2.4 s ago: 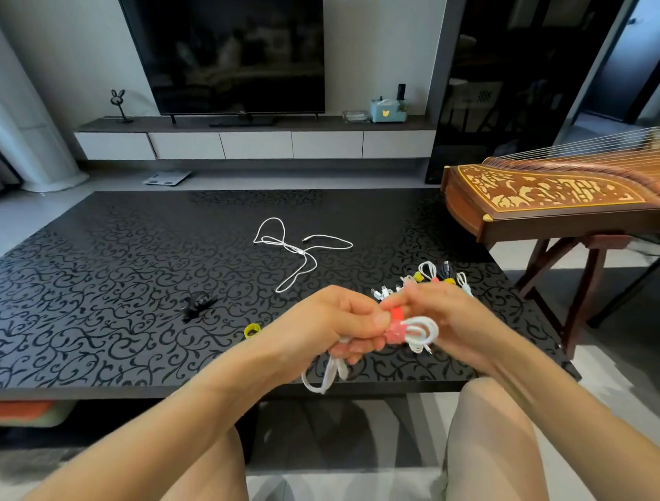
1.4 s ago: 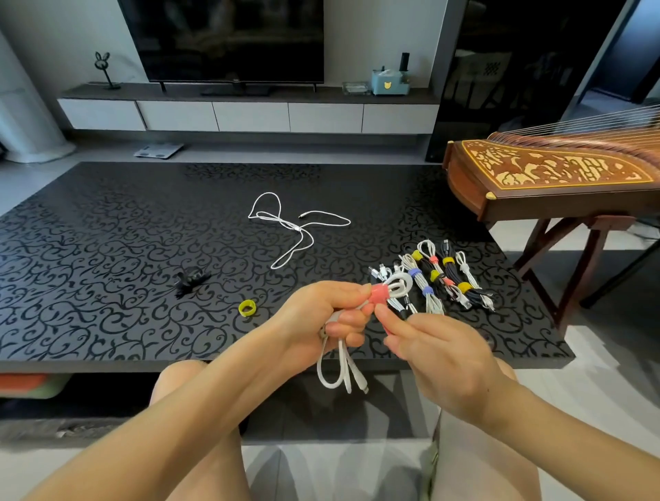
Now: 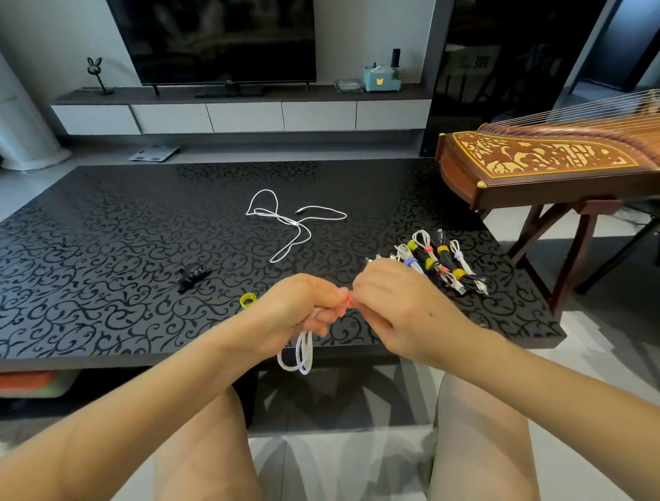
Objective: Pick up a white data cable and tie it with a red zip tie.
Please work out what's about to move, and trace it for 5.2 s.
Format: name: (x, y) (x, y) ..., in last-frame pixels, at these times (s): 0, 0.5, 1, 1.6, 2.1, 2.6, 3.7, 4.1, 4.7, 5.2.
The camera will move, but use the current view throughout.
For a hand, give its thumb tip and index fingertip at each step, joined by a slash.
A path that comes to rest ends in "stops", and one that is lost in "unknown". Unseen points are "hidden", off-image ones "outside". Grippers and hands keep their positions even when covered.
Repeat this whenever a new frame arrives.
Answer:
white data cable: (307, 336) (344, 288) (353, 259) (209, 255) (264, 272) (290, 250) (341, 252) (333, 236) (368, 261) (371, 257)
red cable tie: (346, 302) (368, 288) (356, 282) hidden hidden hidden hidden hidden hidden hidden
yellow cable tie: (247, 301) hidden hidden (250, 299) (288, 297) (318, 277) (340, 229) (340, 254) (361, 242) (363, 242)
left hand: (348, 294)/(344, 314) (325, 260)/(332, 299) (275, 269)/(283, 286) (205, 249)/(210, 258) (290, 281)/(283, 285) (307, 248)/(297, 258) (338, 222)/(352, 243) (318, 211)/(334, 226) (360, 225)/(369, 225) (360, 226)/(371, 221)
right hand: (358, 293)/(359, 303) (362, 282)/(376, 290) (353, 276)/(362, 287) (257, 311)/(256, 297) (279, 288)/(272, 288) (317, 258)/(321, 280) (354, 249)/(338, 246) (356, 275)/(352, 273) (378, 210)/(366, 209) (373, 210)/(356, 209)

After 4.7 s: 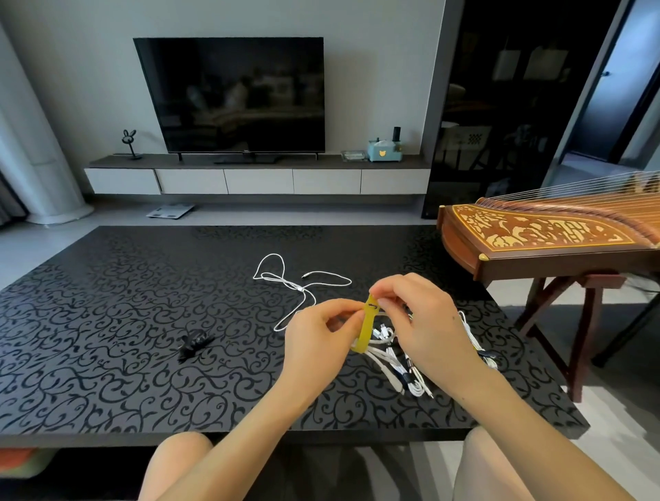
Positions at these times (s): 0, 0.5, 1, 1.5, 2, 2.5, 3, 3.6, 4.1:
white data cable: (373, 346) (377, 342) (365, 330) (351, 297) (358, 342) (366, 312) (373, 278) (379, 268) (369, 295)
yellow cable tie: (366, 325) (369, 324) (374, 322) (362, 291) (379, 317) (374, 319) (384, 302) (385, 293) (384, 299)
left hand: (366, 309)/(375, 309) (365, 309)/(376, 305) (361, 312)/(376, 312) (351, 300)/(340, 308) (373, 328)/(382, 342) (370, 324)/(377, 312) (368, 303)/(376, 299) (367, 271)/(364, 290) (374, 284)/(379, 318)
right hand: (383, 296)/(371, 294) (378, 294)/(362, 293) (382, 296)/(372, 301) (394, 282)/(386, 286) (394, 306)/(404, 331) (392, 330)/(383, 333) (399, 320)/(377, 313) (401, 313)/(377, 298) (398, 309)/(386, 314)

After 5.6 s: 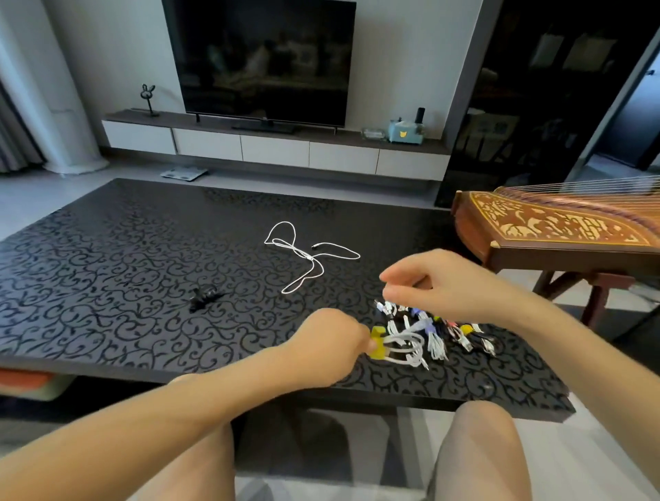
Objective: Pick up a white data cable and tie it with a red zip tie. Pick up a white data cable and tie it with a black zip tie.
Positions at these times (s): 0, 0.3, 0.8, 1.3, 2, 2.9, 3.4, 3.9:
white data cable: (392, 344) (385, 340) (351, 342) (355, 347) (412, 305) (417, 314) stops
red cable tie: hidden hidden hidden (331, 346) (403, 294) (402, 302) stops
yellow cable tie: (377, 343) (370, 333) (375, 336) hidden hidden (422, 318) stops
long white data cable: (304, 254) (304, 254) (304, 254) (304, 254) (304, 254) (294, 288) (326, 240) (351, 238)
left hand: (363, 337)/(354, 344) (358, 321)/(348, 333) (372, 329)/(371, 351) (362, 343)/(363, 359) (293, 301)/(298, 308) (296, 331)/(292, 331) (247, 239)/(240, 263) (313, 194)/(291, 211)
right hand: (379, 292)/(374, 278) (367, 310)/(366, 314) (397, 326)/(389, 342) (376, 340)/(379, 339) (415, 308)/(430, 321) (308, 301)/(311, 313) (391, 241)/(377, 257) (364, 190)/(413, 206)

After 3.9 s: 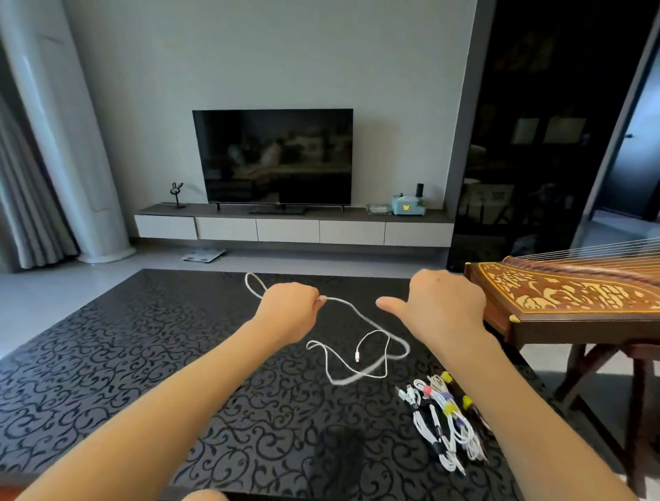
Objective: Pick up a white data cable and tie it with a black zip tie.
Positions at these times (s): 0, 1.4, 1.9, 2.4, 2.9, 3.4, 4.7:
long white data cable: (366, 325) (346, 378) (312, 358) (312, 360) (323, 346) (293, 298) (334, 340)
left hand: (326, 288)/(306, 304) (328, 283)/(358, 294) (248, 240)/(249, 270) (351, 349)/(347, 340) (351, 318)/(344, 337) (292, 240)/(297, 252) (343, 299)/(356, 315)
right hand: (374, 287)/(423, 302) (361, 318)/(360, 347) (360, 405)/(358, 415) (329, 298)/(335, 300) (347, 283)/(356, 288) (315, 359)/(299, 384) (347, 284)/(347, 301)

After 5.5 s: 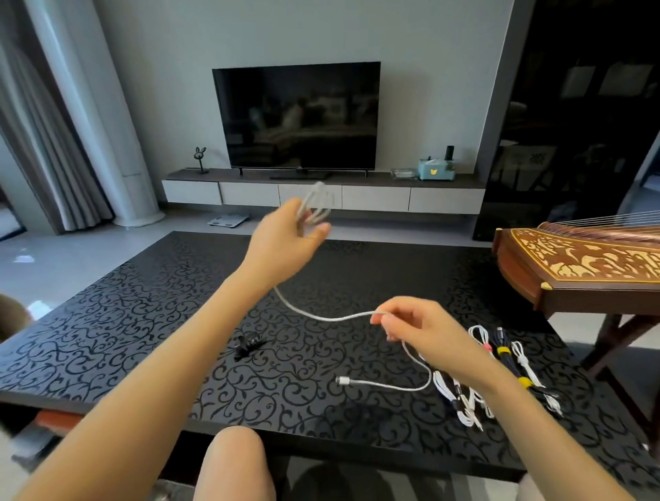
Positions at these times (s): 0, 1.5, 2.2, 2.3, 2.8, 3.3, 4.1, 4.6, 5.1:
long white data cable: (307, 217) (354, 312) (323, 259) (317, 255) (282, 249) (347, 327) (307, 349) (201, 360) (229, 353)
left hand: (326, 223)/(306, 229) (395, 268)/(400, 303) (319, 218)/(327, 241) (311, 214)/(321, 236) (287, 211)/(289, 236) (395, 286)/(386, 321) (331, 354)/(325, 369) (197, 340)/(205, 354) (248, 343)/(232, 360)
right hand: (377, 316)/(369, 326) (365, 246)/(371, 257) (366, 297)/(334, 318) (346, 320)/(326, 326) (392, 342)/(379, 354) (363, 291)/(382, 279) (302, 329)/(303, 335) (260, 336)/(262, 329) (261, 350)/(267, 348)

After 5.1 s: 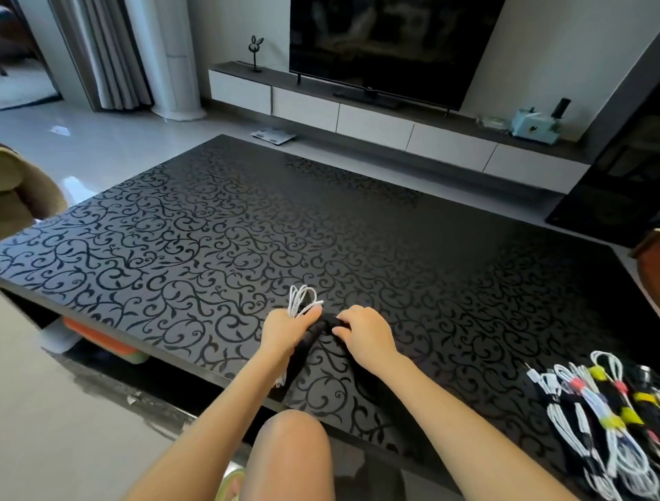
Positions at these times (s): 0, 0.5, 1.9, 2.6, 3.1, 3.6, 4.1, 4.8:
long white data cable: (296, 315) (416, 349) (564, 422) outside outside outside outside outside
black cable tie: (330, 322) (457, 369) (625, 467) outside outside outside outside outside
left hand: (319, 307)/(300, 326) (452, 343)/(452, 362) (561, 389)/(554, 425) outside outside outside outside outside
right hand: (334, 320)/(338, 315) (452, 373)/(443, 383) (599, 455)/(625, 415) (616, 494)/outside outside outside outside outside/(635, 493)

